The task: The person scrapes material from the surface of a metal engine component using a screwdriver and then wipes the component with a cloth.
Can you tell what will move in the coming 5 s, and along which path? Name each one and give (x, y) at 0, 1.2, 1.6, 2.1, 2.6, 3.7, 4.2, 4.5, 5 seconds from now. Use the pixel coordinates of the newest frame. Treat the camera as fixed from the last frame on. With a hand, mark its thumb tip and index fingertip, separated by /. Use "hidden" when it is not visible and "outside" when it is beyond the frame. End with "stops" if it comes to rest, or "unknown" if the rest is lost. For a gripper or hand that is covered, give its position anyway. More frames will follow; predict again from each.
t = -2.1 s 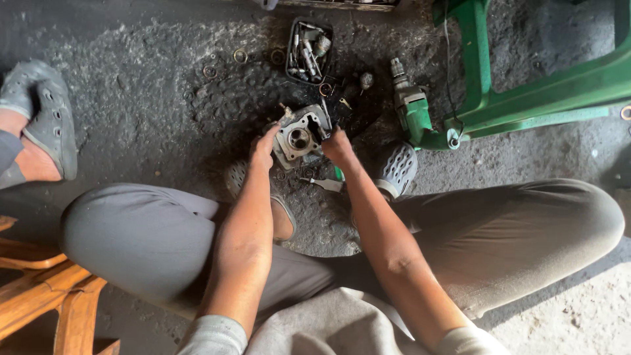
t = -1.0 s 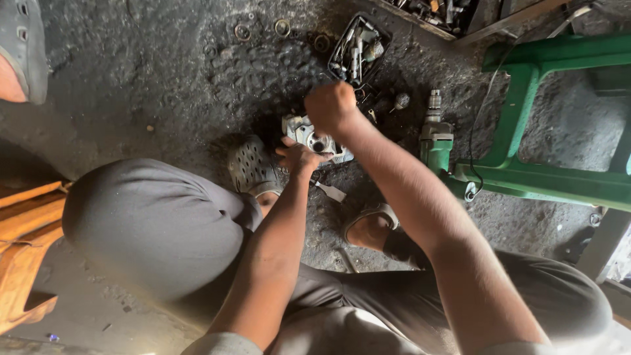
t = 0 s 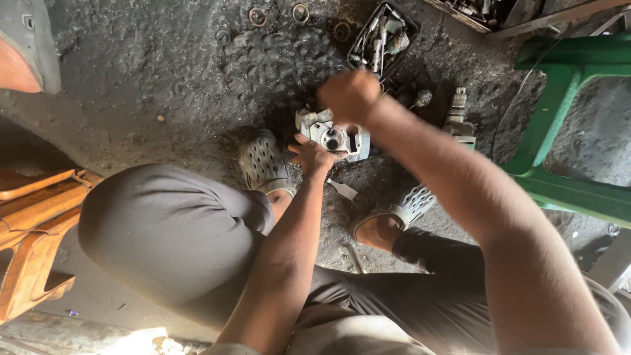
silver metal cylinder head: (333, 136) (336, 133) (335, 139) (335, 134) (332, 136) (332, 121) (345, 108) (348, 107) (335, 126)
green-handled screwdriver: (338, 120) (358, 120) (371, 133) (374, 130) (373, 139) hidden hidden hidden hidden
left hand: (345, 155)/(297, 135) (344, 151)/(301, 139) (347, 156)/(299, 139) (344, 153)/(295, 137) (344, 157)/(300, 138) (330, 140)/(320, 138) (349, 127)/(301, 110) (347, 131)/(315, 107) (333, 144)/(297, 107)
right hand: (348, 123)/(355, 107) (378, 129)/(391, 124) (367, 135)/(399, 137) (368, 134)/(401, 131) (370, 141)/(401, 142) (302, 158)/(308, 158) (296, 100)/(295, 91) (319, 68)/(323, 68) (306, 91)/(311, 92)

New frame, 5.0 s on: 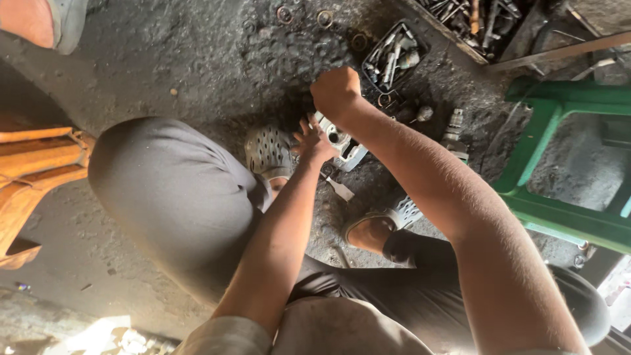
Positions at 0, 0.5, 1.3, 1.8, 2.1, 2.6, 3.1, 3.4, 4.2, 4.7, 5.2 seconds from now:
silver metal cylinder head: (340, 139) (347, 136) (345, 150) (341, 135) (336, 132) (339, 137) (336, 141) (333, 137) (336, 140) (327, 130) (325, 126)
green-handled screwdriver: hidden (340, 103) (347, 110) (352, 115) (361, 119) (377, 125) (372, 161) (361, 167) (318, 167) (328, 164) (311, 159)
left hand: (336, 156)/(307, 116) (350, 159)/(310, 119) (350, 151)/(308, 118) (346, 155)/(302, 121) (347, 153)/(302, 120) (343, 159)/(301, 122) (341, 158)/(302, 122) (329, 149)/(289, 116) (303, 129)/(319, 105) (299, 142)/(301, 108) (302, 143)/(299, 100)
right hand: (325, 98)/(329, 101) (339, 104)/(333, 83) (325, 114)/(338, 110) (364, 107)/(375, 106) (357, 120)/(367, 134) (375, 127)/(398, 131) (379, 157)/(386, 164) (364, 160)/(363, 171) (311, 177)/(316, 181) (326, 166)/(321, 167) (303, 173)/(311, 169)

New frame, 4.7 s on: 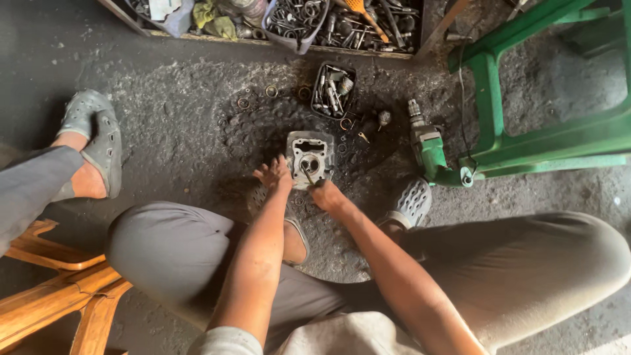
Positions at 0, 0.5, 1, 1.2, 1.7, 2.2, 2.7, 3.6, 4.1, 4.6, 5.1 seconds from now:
silver metal cylinder head: (310, 160) (304, 158) (303, 159) (302, 158) (302, 156) (299, 155) (297, 156) (306, 162) stops
left hand: (292, 181)/(280, 155) (294, 180)/(274, 151) (294, 182)/(273, 152) (291, 181)/(273, 151) (290, 180)/(272, 152) (286, 178)/(269, 151) (300, 191)/(268, 152) stops
right hand: (311, 187)/(310, 190) (306, 203)/(312, 196) (304, 199)/(309, 196) (312, 202)/(318, 191) (309, 203)/(318, 194) (312, 200)/(315, 197) (314, 195)/(318, 193) (319, 198)/(323, 195) (320, 199)/(320, 196) (322, 189)/(333, 195) (319, 203)/(321, 198)

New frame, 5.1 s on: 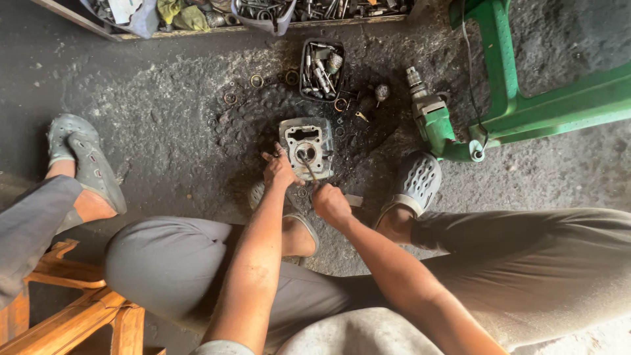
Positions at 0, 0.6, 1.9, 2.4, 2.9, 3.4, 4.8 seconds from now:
green-handled screwdriver: (315, 181) (315, 182) (323, 180) (329, 173) (334, 167) (333, 165) (331, 184)
left hand: (305, 183)/(271, 141) (302, 183)/(271, 141) (298, 175)/(273, 152) (284, 164)/(283, 172) (302, 183)/(274, 153) (296, 179)/(276, 158) (303, 188)/(272, 146)
right hand: (323, 193)/(325, 187) (316, 191)/(325, 197) (328, 189)/(337, 186) (328, 173)/(346, 185) (330, 166)/(353, 169) (330, 164)/(354, 168) (326, 186)/(337, 183)

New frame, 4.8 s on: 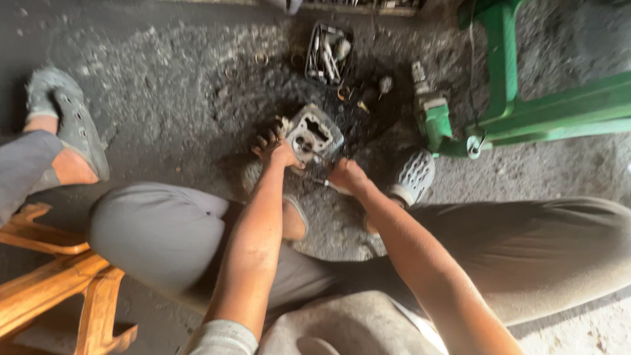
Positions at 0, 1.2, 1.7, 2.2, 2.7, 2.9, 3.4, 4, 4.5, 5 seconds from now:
green-handled screwdriver: (329, 166) (330, 137) (330, 136) (332, 139) (331, 139) (331, 138) (330, 137) (332, 139) (331, 143) (329, 148)
left hand: (303, 167)/(273, 124) (311, 169)/(272, 134) (306, 171)/(271, 138) (305, 167)/(273, 134) (310, 172)/(275, 135) (308, 172)/(274, 135) (305, 170)/(267, 138) (311, 171)/(275, 138) (306, 171)/(277, 141) (311, 171)/(272, 130)
right hand: (325, 168)/(336, 165) (325, 137)/(353, 137) (318, 136)/(348, 139) (325, 141)/(352, 143) (321, 141)/(352, 141) (324, 140)/(352, 139) (324, 141)/(350, 142) (324, 141)/(348, 141) (323, 144)/(350, 148) (324, 147)/(353, 144)

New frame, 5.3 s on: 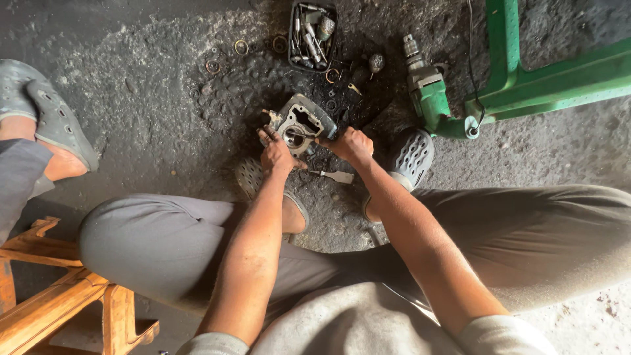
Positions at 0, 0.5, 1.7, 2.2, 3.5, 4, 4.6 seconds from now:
green-handled screwdriver: (321, 142) (314, 153) (314, 157) (318, 140) (319, 113) (321, 132) (319, 141)
left hand: (305, 164)/(261, 122) (298, 157)/(257, 127) (293, 158)/(260, 124) (301, 138)/(256, 129) (306, 162)/(264, 123) stops
right hand: (315, 142)/(349, 137) (317, 157)/(335, 160) (319, 160)/(333, 171) (316, 139)/(338, 150) (312, 119)/(342, 112) (313, 130)/(343, 139) (316, 139)/(338, 151)

